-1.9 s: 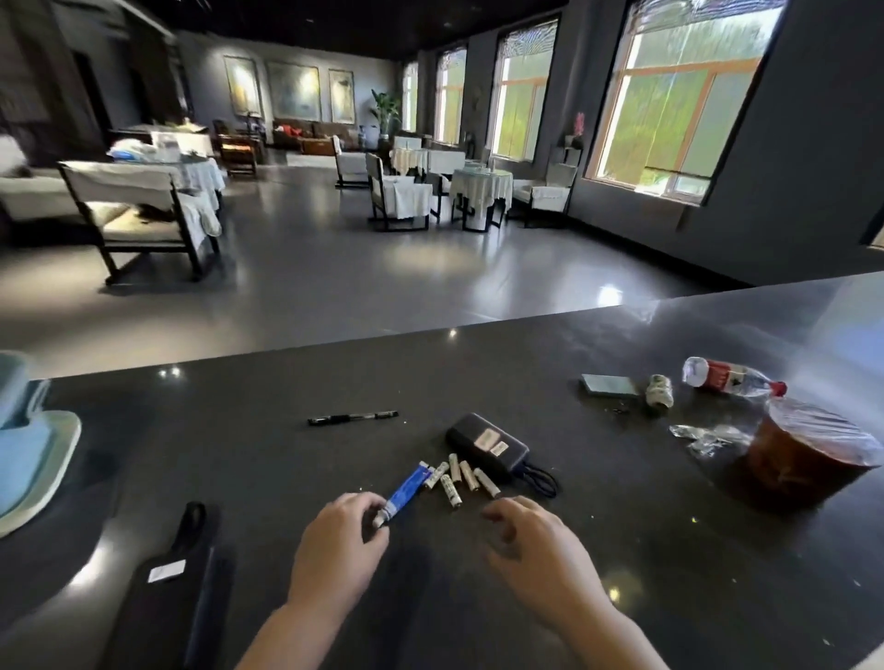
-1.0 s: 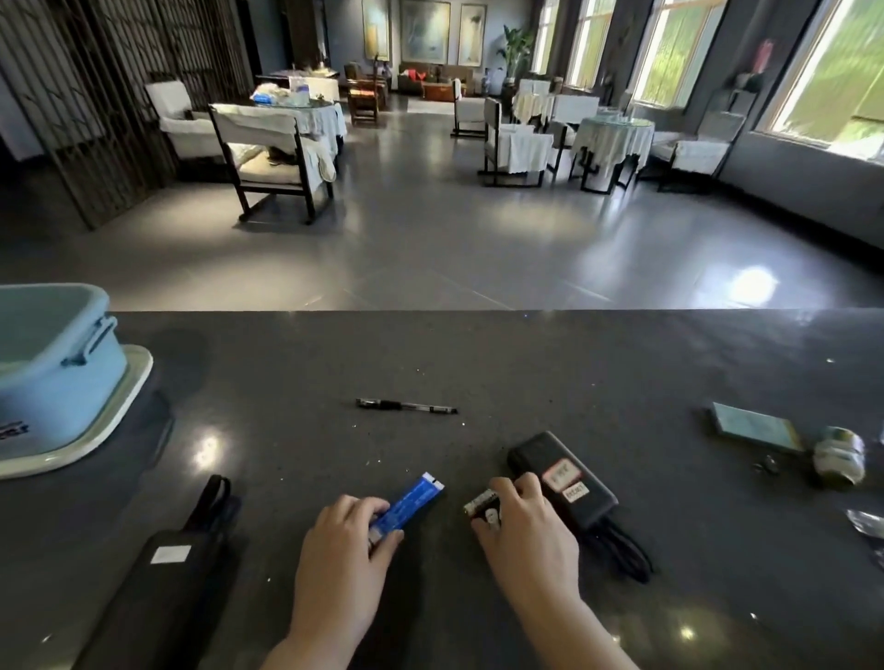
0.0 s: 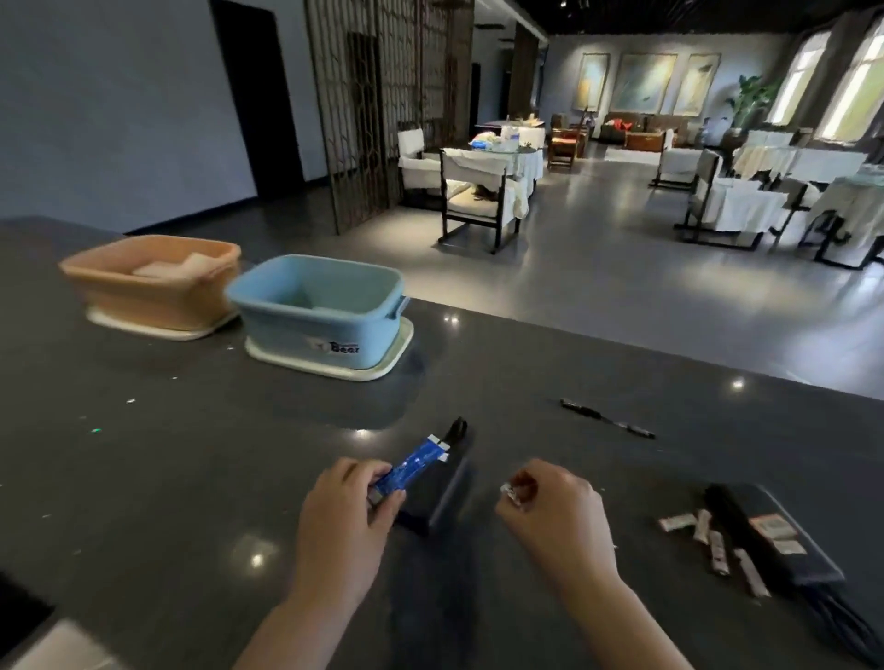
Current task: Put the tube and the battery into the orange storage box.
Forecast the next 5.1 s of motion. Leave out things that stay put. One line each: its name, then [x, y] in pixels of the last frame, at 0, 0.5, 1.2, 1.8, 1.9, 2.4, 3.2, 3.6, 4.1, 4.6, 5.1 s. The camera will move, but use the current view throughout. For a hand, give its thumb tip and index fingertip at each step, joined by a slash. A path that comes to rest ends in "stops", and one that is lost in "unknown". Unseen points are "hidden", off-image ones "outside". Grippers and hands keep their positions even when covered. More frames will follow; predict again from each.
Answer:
blue tube: [407, 470] outside outside [76, 255] [98, 248] [139, 270] [120, 273] stops
single white battery: [511, 493] [59, 473] [20, 336] [80, 263] [80, 252] [92, 239] [105, 266] [80, 248] hidden hidden hidden
left hand: [402, 494]/[395, 471] outside outside [50, 257]/[51, 250] [73, 247]/[76, 242] [125, 257]/[117, 265] [104, 249]/[115, 250] [101, 262]/[107, 257] [151, 363]/[159, 357] [250, 555]/[263, 546] [535, 581]/[549, 577]
right hand: [508, 498]/[517, 496] [67, 479]/[75, 480] [30, 345]/[35, 342] [96, 276]/[97, 272] [98, 267]/[98, 260] [112, 256]/[112, 251] [131, 260]/[138, 258] [129, 266]/[134, 256] [152, 377]/[183, 361] [230, 661]/[288, 625] outside

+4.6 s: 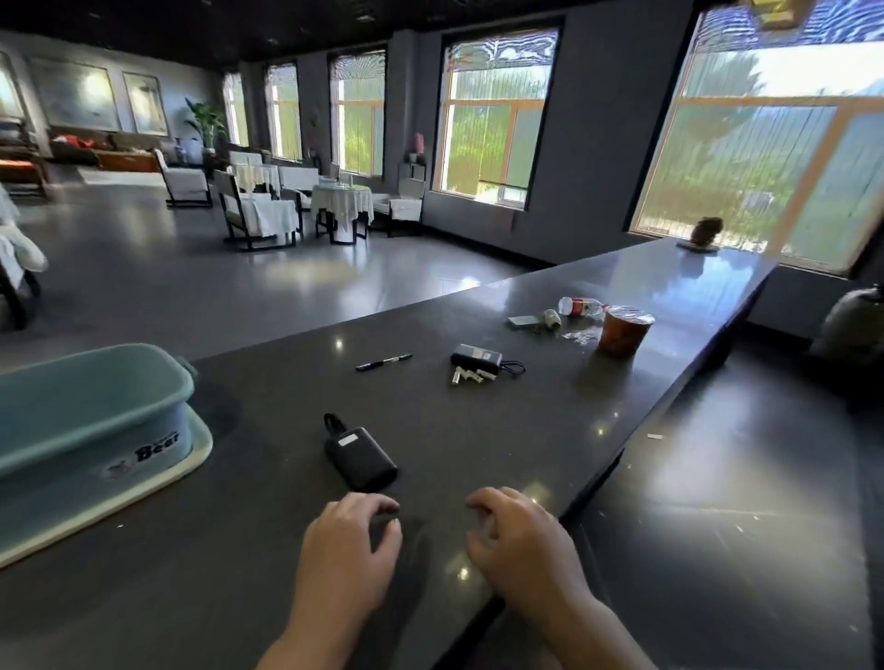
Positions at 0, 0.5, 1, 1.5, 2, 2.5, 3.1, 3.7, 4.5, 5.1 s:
pair of white batteries: [460, 374] [460, 374] [460, 374] [460, 374] [460, 373] [463, 372] [463, 383] [418, 447] outside outside
pair of white batteries: [479, 376] [479, 376] [479, 376] [479, 376] [472, 381] [474, 378] [477, 380] [438, 421] outside outside
left hand: [396, 524]/[399, 508] [479, 409]/[481, 402] [462, 391]/[461, 380] [455, 382]/[450, 366] [464, 385]/[454, 361] [471, 380]/[463, 362] [476, 390]/[460, 378] [437, 455]/[408, 443] outside outside
right hand: [469, 527]/[463, 495] [539, 427]/[528, 411] [516, 391]/[503, 378] [487, 373]/[481, 367] [480, 386]/[461, 367] [473, 384]/[462, 368] [479, 388]/[468, 374] [447, 432]/[427, 418] outside outside

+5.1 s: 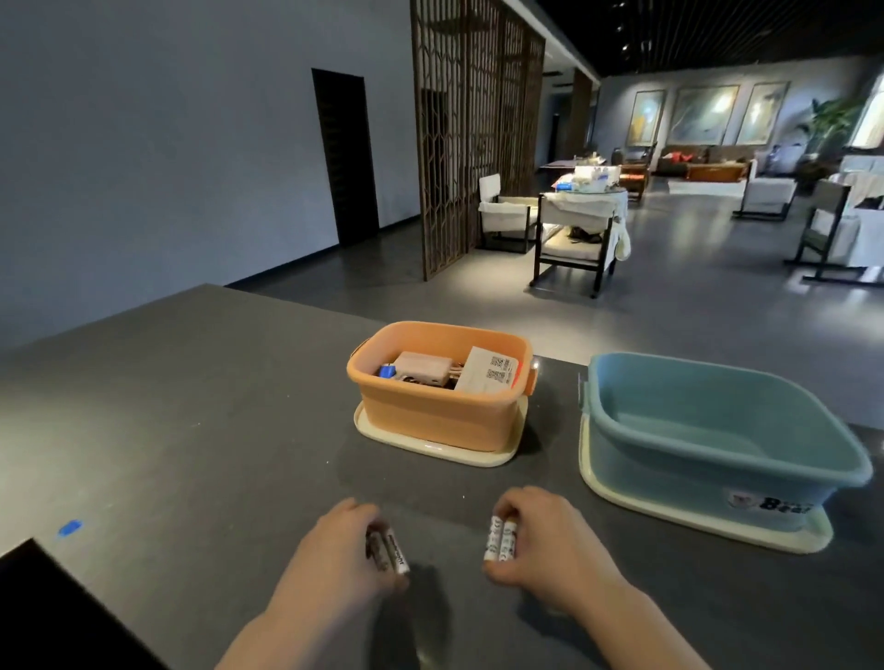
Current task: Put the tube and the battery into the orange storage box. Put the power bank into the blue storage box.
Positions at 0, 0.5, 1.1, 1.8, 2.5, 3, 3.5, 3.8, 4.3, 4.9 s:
pair of white batteries: [388, 550] [372, 363] [405, 383] [388, 371] stops
pair of white batteries: [501, 539] [438, 370] [433, 371] [402, 376] stops
left hand: [408, 582]/[392, 540] [381, 374]/[375, 351] [396, 378]/[397, 368] [376, 352]/[393, 349] [379, 350]/[394, 348] [456, 439]/[464, 432] outside unknown
right hand: [487, 569]/[496, 525] [416, 382]/[432, 354] [417, 380]/[430, 357] [385, 380]/[397, 367] [390, 373]/[406, 353] [505, 470]/[528, 445] outside unknown

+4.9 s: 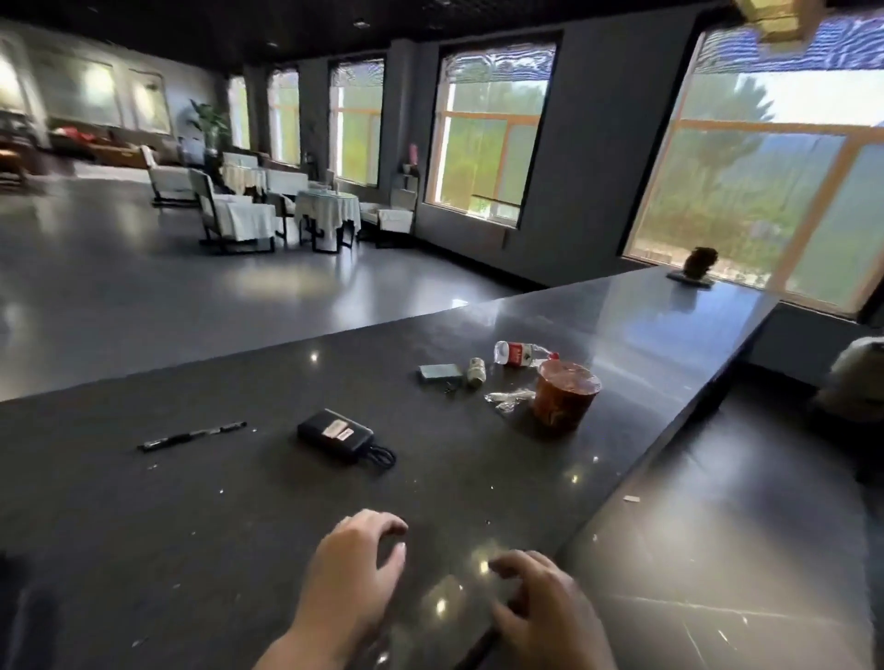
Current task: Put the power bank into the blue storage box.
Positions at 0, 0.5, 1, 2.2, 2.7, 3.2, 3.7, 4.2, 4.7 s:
black power bank with red-bordered sticker: [336, 434] [336, 434] [332, 431] outside outside outside outside outside outside
left hand: [408, 543]/[414, 525] [260, 523]/[260, 509] [29, 632]/outside outside unknown
right hand: [485, 600]/[477, 564] [391, 477]/[380, 444] [320, 449]/[344, 406] outside/[38, 609] outside outside outside outside outside

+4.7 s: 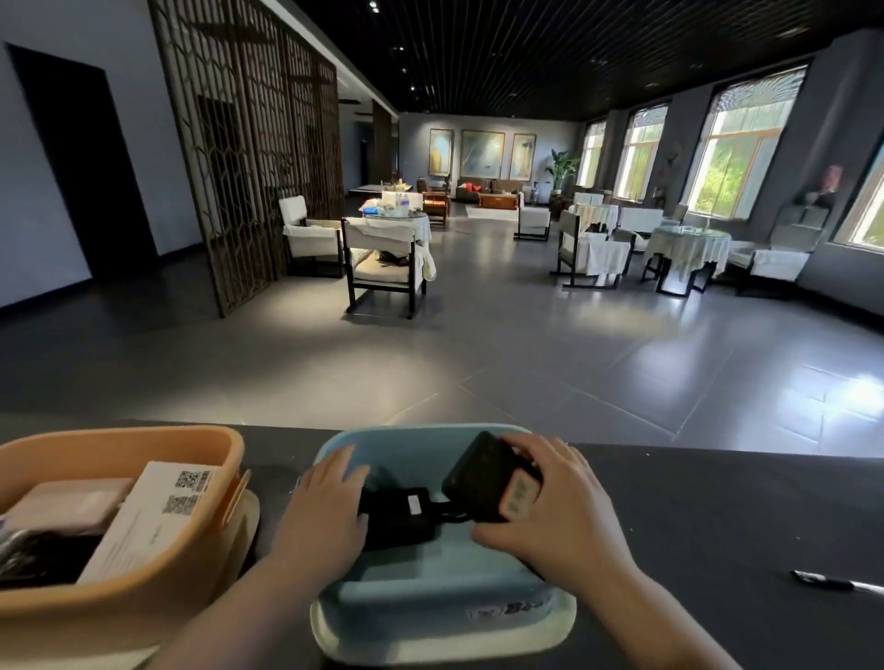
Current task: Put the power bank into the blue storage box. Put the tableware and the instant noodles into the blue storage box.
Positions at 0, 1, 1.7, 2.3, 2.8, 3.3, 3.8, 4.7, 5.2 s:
black power bank with red-bordered sticker: [503, 486] [378, 499] [397, 504] stops
left hand: [369, 503]/[372, 454] [348, 486]/[342, 446] outside/[509, 627] outside unknown
right hand: [471, 535]/[492, 439] [374, 514]/[372, 482] outside/[656, 650] unknown

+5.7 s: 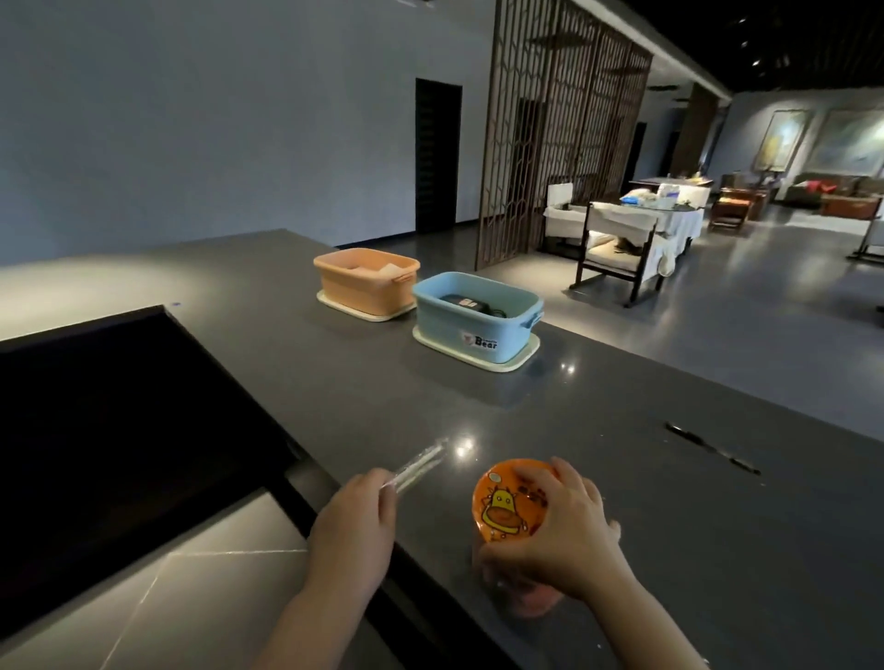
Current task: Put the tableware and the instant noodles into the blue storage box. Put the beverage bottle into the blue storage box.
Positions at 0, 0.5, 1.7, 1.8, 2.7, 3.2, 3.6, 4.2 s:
plastic-wrapped tableware: [414, 468] [353, 383] [455, 272] [456, 273] [469, 295] [469, 296] [463, 282] [445, 267]
orange instant noodle cup: [522, 521] [433, 407] [476, 277] [486, 293] [494, 296] [492, 295] [488, 292] [476, 281]
left hand: [390, 478]/[396, 488] [341, 391]/[343, 399] [451, 280]/[453, 284] [451, 281]/[451, 286] [454, 296]/[469, 290] [460, 312]/[463, 301] [464, 289]/[461, 281] [492, 331]/[496, 323]
right hand: [479, 555]/[509, 462] [393, 421]/[434, 370] [461, 284]/[487, 268] [465, 299]/[496, 286] [476, 300]/[508, 292] [477, 302]/[508, 294] [475, 299]/[508, 294] [518, 368]/[548, 354]

